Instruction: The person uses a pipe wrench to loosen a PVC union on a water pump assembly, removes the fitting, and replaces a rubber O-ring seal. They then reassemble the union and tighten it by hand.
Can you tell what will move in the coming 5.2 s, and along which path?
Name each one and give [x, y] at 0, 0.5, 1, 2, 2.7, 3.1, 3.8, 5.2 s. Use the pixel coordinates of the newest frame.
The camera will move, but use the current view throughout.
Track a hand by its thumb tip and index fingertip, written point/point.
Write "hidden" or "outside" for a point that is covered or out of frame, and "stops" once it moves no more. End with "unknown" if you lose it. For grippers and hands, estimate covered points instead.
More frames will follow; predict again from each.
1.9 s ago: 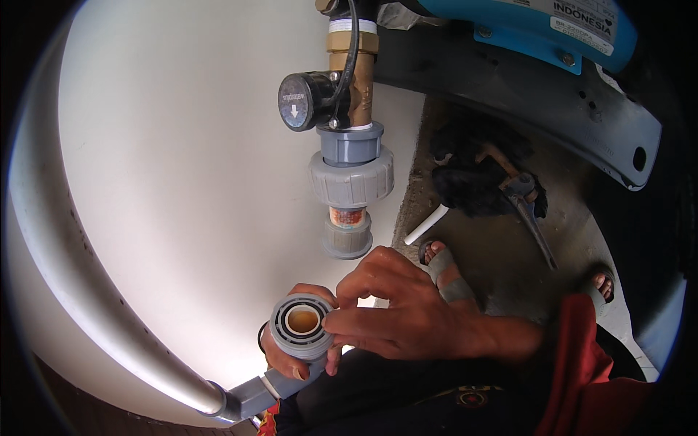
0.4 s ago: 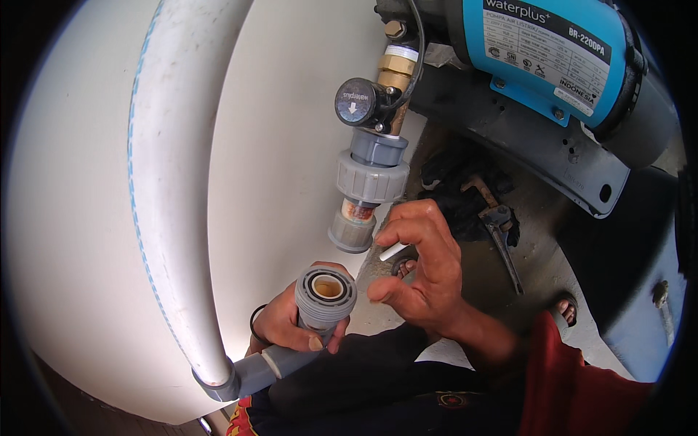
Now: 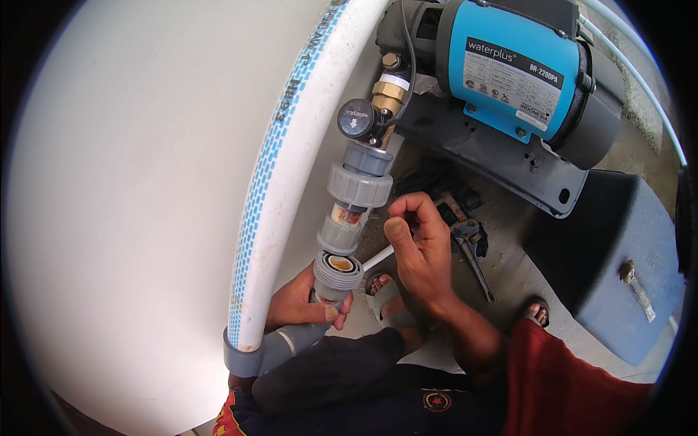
grey threaded PVC union fitting with elbow pipe: [336, 277] [340, 262] [341, 259] hidden hidden hidden hidden [331, 261]
left hand: [341, 315]/[351, 282] [341, 296]/[351, 244] [318, 285]/[351, 238] [324, 257]/[351, 216] [313, 242]/[361, 210] [280, 260]/[358, 238] [260, 245]/[345, 204] [298, 248]/[348, 225]
right hand: [382, 220]/[391, 215] [386, 200]/[397, 182] [366, 179]/[369, 162] [341, 270]/[353, 215] [371, 266]/[387, 220] [367, 268]/[384, 218] [367, 274]/[384, 215] [380, 238]/[378, 223]

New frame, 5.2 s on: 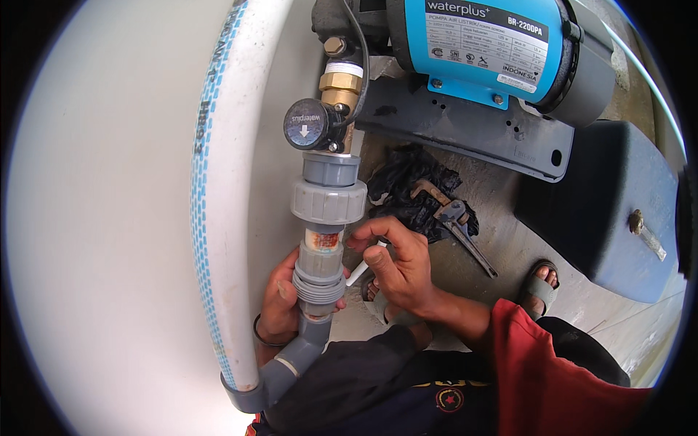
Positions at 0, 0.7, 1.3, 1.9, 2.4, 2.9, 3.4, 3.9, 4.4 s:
short white PVC pipe: [361, 268] [361, 268] [361, 268] [361, 268] [361, 268] [361, 268] [356, 264] [367, 227] [373, 185]
left hand: [279, 289]/[326, 243] [294, 290]/[331, 257] [291, 283]/[334, 263] [287, 276]/[331, 260] [279, 275]/[327, 260] [285, 271]/[340, 258] [285, 268]/[339, 258] [270, 273]/[331, 261] [269, 275]/[331, 261]
right hand: [366, 254]/[359, 235] [347, 240]/[345, 229] [349, 215]/[350, 170] [327, 203]/[320, 185] [326, 201]/[319, 187] [378, 190]/[375, 190] [375, 260]/[374, 253] [382, 245]/[388, 236] [374, 232]/[378, 224]

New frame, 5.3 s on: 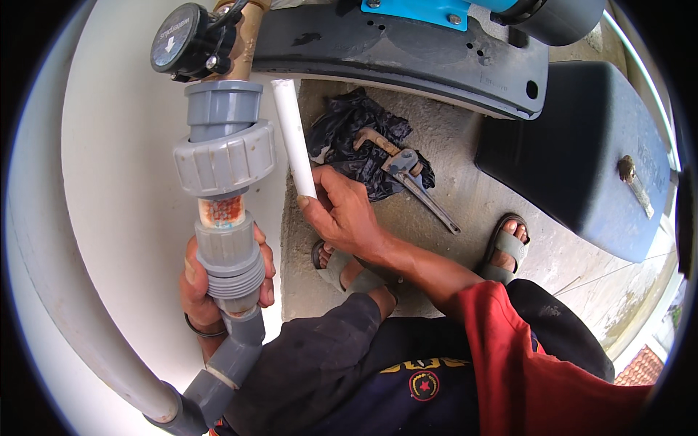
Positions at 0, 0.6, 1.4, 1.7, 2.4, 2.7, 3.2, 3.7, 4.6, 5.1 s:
grey threaded PVC union fitting with elbow pipe: [236, 283] [231, 290] [238, 275] [240, 275] [247, 273] [249, 271] [252, 277] [250, 269] [261, 268] [261, 272]
grey ribbed PVC union nut: [225, 159] [225, 159] [225, 159] [225, 159] [236, 161] [241, 157] [233, 157] [245, 195] [275, 223] [275, 232]
short white PVC pipe: [294, 142] [300, 145] [305, 124] [306, 126] [270, 186] stops
left hand: [170, 261]/[253, 231] [165, 272]/[251, 237] [178, 253]/[257, 228] [182, 258]/[263, 231] [201, 253]/[271, 232] [202, 259]/[273, 232] [199, 277]/[277, 237] [206, 262]/[273, 233] [179, 257]/[276, 226] [181, 271]/[281, 236]
right hand: [303, 196]/[306, 184] [303, 197]/[311, 195] [300, 154]/[307, 153] [307, 146]/[325, 131] [234, 137]/[242, 99] [227, 132]/[237, 118] [221, 131]/[231, 127] [235, 179]/[234, 170] [253, 223]/[250, 196] [244, 255]/[246, 192]

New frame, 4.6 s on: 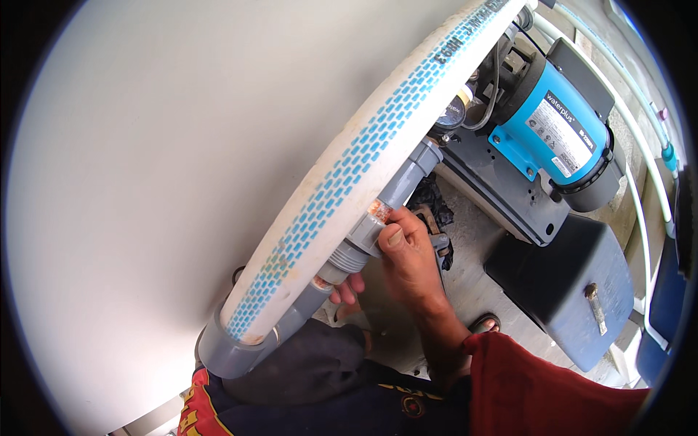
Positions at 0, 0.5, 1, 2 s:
grey threaded PVC union fitting with elbow pipe: [345, 261] [344, 263] [338, 261] [325, 265]
grey ribbed PVC union nut: [368, 234] [366, 241] [353, 239] [343, 234]
right hand: [387, 227]/[357, 205] [376, 243]/[353, 201] [376, 246]/[335, 197] [344, 242]/[334, 205]

